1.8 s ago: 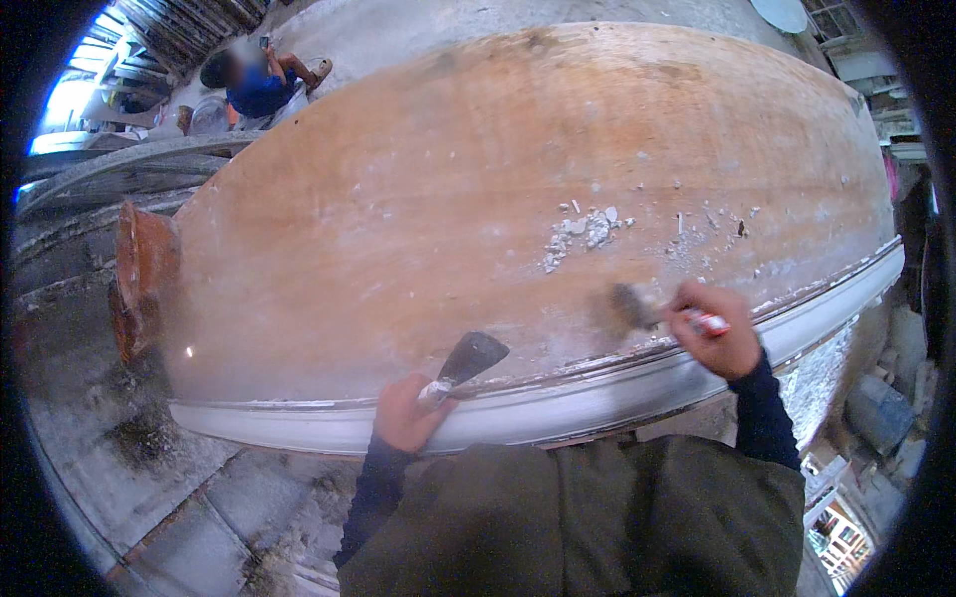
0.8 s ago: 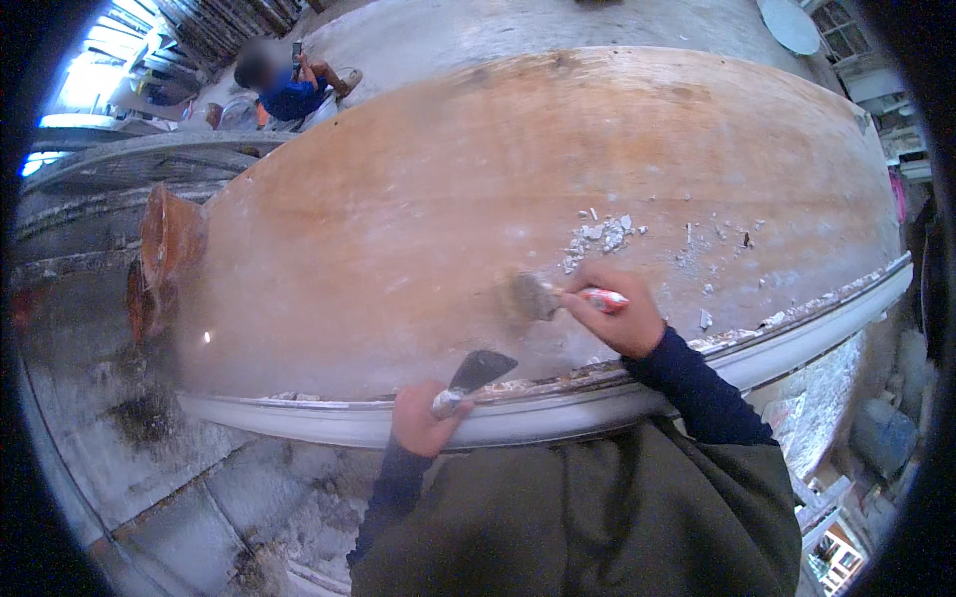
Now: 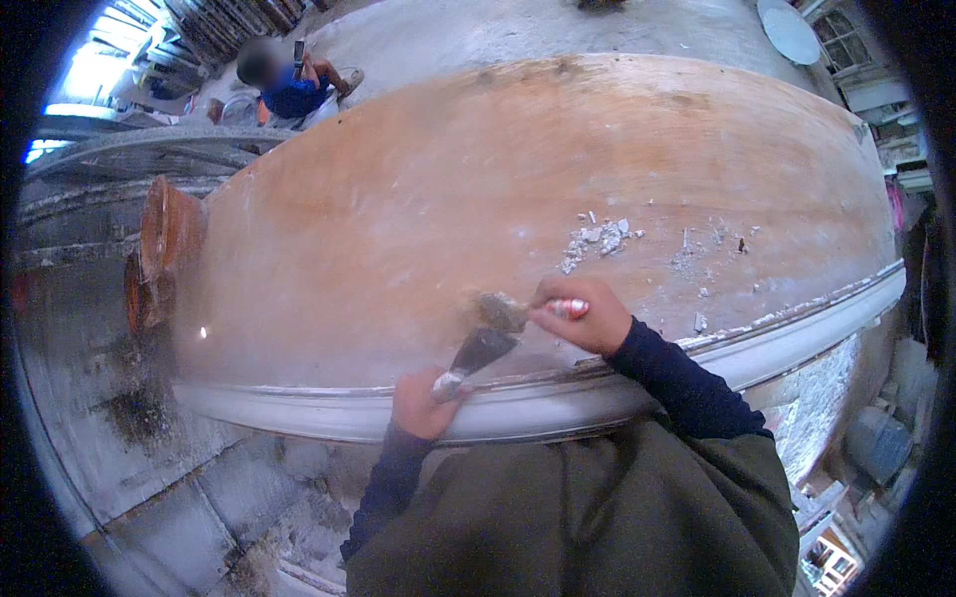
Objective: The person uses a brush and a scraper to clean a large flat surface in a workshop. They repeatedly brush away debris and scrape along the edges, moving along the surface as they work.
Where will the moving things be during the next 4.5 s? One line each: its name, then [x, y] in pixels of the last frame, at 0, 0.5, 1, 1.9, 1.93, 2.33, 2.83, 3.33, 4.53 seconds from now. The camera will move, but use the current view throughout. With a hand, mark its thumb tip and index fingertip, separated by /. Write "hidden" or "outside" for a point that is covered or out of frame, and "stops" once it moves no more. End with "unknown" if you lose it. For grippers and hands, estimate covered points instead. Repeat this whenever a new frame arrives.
paintbrush with red and white handle: [523, 312] [644, 283] [755, 273] [694, 267] [693, 262] [809, 259] [827, 271] [689, 306] [661, 210]
scraper with plaster-whitened handle: [474, 360] [518, 336] [632, 318] [643, 291] [650, 287] [654, 295] [714, 316] [697, 332] [716, 318]
left hand: [469, 392]/[452, 379] [504, 378]/[494, 351] [602, 362]/[592, 338] [647, 346]/[622, 335] [653, 346]/[626, 335] [652, 342]/[620, 334] [695, 346]/[679, 338] [699, 365]/[679, 348] [702, 352]/[685, 337]
right hand: [557, 311]/[562, 300] [671, 284]/[674, 280] [755, 268]/[759, 267] [721, 255]/[721, 254] [713, 258]/[713, 258] [811, 262]/[810, 260] [833, 266]/[834, 267] [712, 294]/[707, 289] [681, 206]/[677, 202]

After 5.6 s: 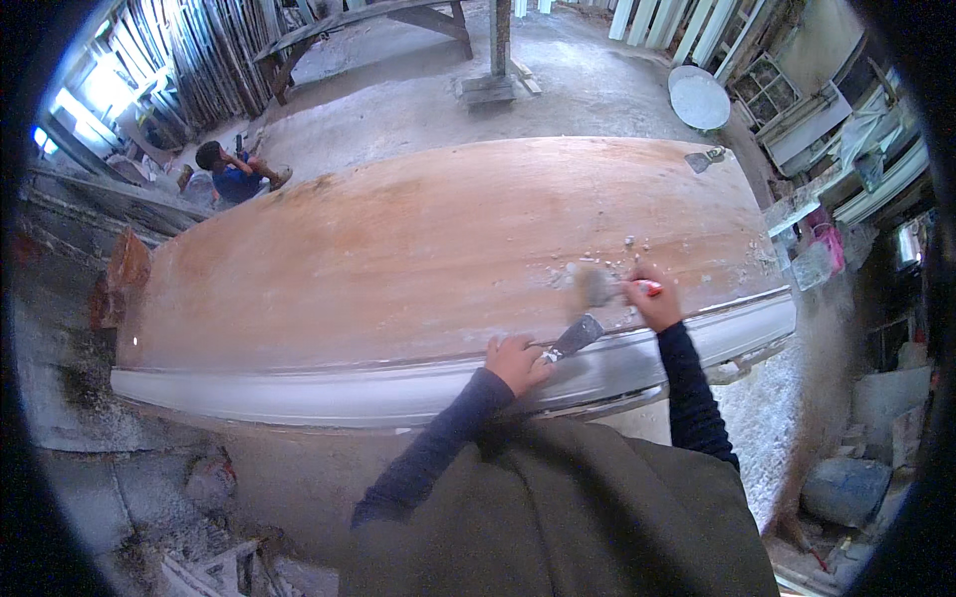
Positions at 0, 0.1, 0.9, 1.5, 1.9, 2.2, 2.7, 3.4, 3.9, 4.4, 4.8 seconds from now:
paintbrush with red and white handle: [614, 287] [575, 298] [585, 314] [590, 313] [732, 282] [521, 286] [703, 274] [637, 252] [461, 222] [711, 235] [700, 267]
scraper with plaster-whitened handle: [571, 340] [570, 336] [564, 355] [563, 361] [565, 368] [560, 363] [554, 331] [507, 343] [477, 304] [614, 312] [673, 325]
left hand: [548, 370]/[538, 357] [557, 365]/[545, 354] [556, 387]/[543, 368] [556, 390]/[544, 370] [557, 396]/[546, 376] [555, 389]/[542, 369] [550, 363]/[536, 354] [498, 369]/[488, 358] [475, 328]/[456, 327] [606, 336]/[583, 338] [663, 345]/[647, 334]
right hand: [624, 289]/[628, 290] [593, 298]/[596, 295] [597, 317]/[596, 314] [611, 305]/[610, 302] [729, 273]/[733, 273] [543, 281]/[541, 275] [707, 266]/[709, 266] [650, 250]/[651, 253] [485, 216]/[486, 219] [707, 236]/[706, 237] [705, 260]/[703, 263]

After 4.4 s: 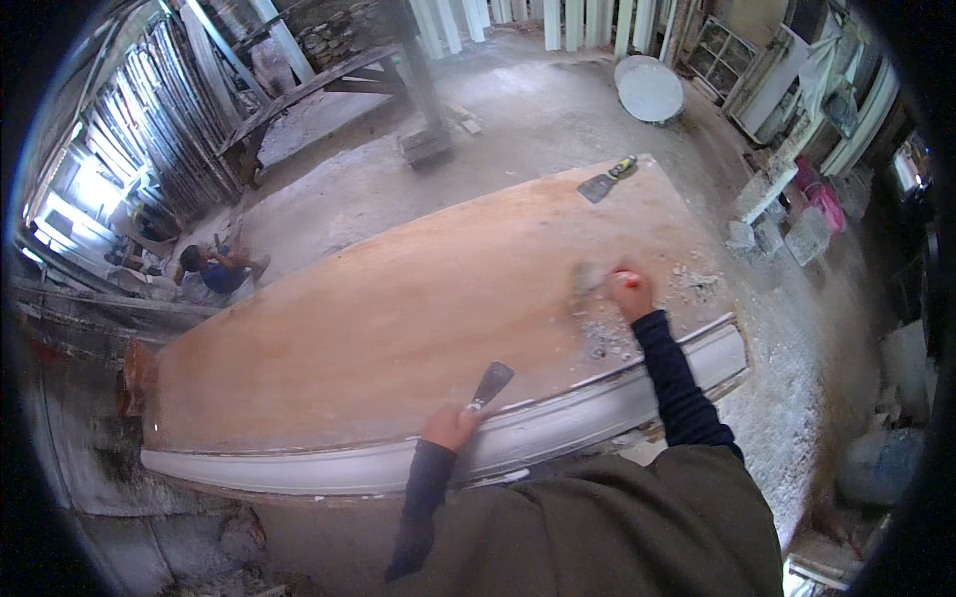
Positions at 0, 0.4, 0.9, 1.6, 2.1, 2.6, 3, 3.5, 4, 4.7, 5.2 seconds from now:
paintbrush with red and white handle: [600, 279] [594, 319] [582, 344] [592, 372] [620, 347] [654, 346] [571, 384] [708, 316] [387, 441] [681, 323] [660, 317]
scraper with plaster-whitened handle: [487, 390] [560, 392] [588, 389] [591, 418] [599, 432] [604, 438] [602, 445] [619, 442] [597, 442] [600, 423] [609, 436]
left hand: [473, 418]/[460, 418] [543, 418]/[530, 406] [572, 418]/[559, 406] [577, 445]/[568, 428] [581, 457]/[573, 440] [585, 461]/[572, 447] [584, 464]/[571, 450] [594, 466]/[582, 451] [592, 454]/[579, 442] [585, 452]/[573, 438] [589, 461]/[578, 446]
right hand: [595, 283]/[593, 285] [599, 310]/[599, 312] [597, 335]/[599, 333] [613, 360]/[614, 357] [635, 337]/[636, 338] [676, 340]/[676, 335] [601, 373]/[594, 367] [705, 308]/[709, 301] [393, 446]/[394, 437] [688, 325]/[689, 315] [674, 319]/[676, 313]

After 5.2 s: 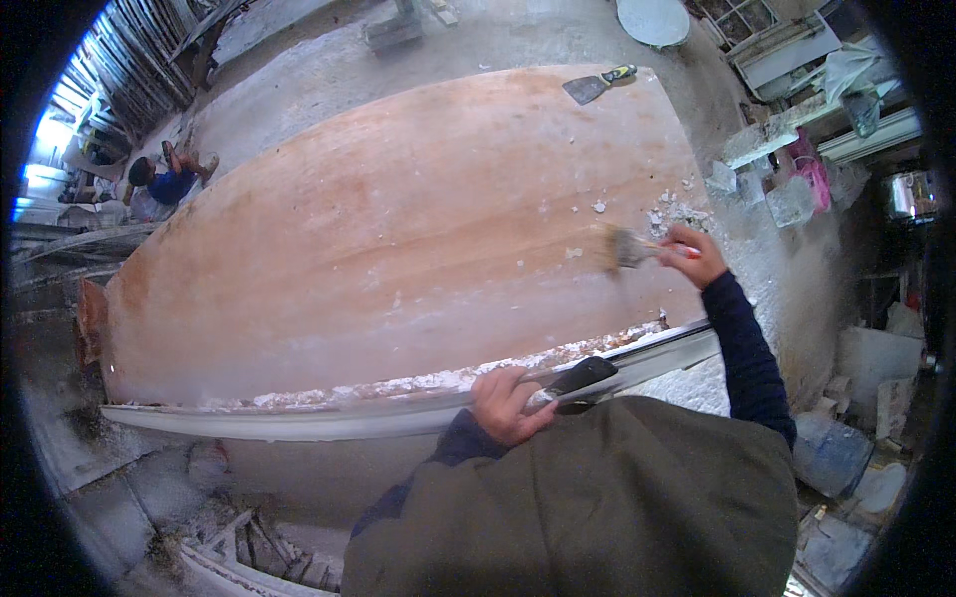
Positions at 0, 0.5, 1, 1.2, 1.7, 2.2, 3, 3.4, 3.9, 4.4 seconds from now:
paintbrush with red and white handle: [645, 249] [491, 249] [723, 226] [593, 250] [701, 232] [742, 235] [737, 220] [619, 182] [737, 211] [662, 204]
scraper with plaster-whitened handle: [572, 382] [567, 383] [547, 312] [545, 312] [533, 297] [521, 288] [570, 259] [571, 249] [564, 233] [535, 244]
left hand: [547, 407]/[536, 389] [545, 407]/[533, 388] [530, 352]/[517, 340] [524, 345]/[510, 336] [525, 330]/[510, 322] [513, 320]/[491, 316] [570, 294]/[548, 300] [572, 281]/[553, 282] [558, 279]/[549, 275] [540, 276]/[516, 274]
right hand: [661, 255]/[664, 249] [521, 246]/[522, 234] [727, 224]/[729, 222] [618, 252]/[620, 243] [699, 237]/[701, 233] [741, 232]/[744, 229] [750, 219]/[751, 221] [640, 171]/[642, 170] [748, 206]/[749, 207] [676, 208]/[674, 205]

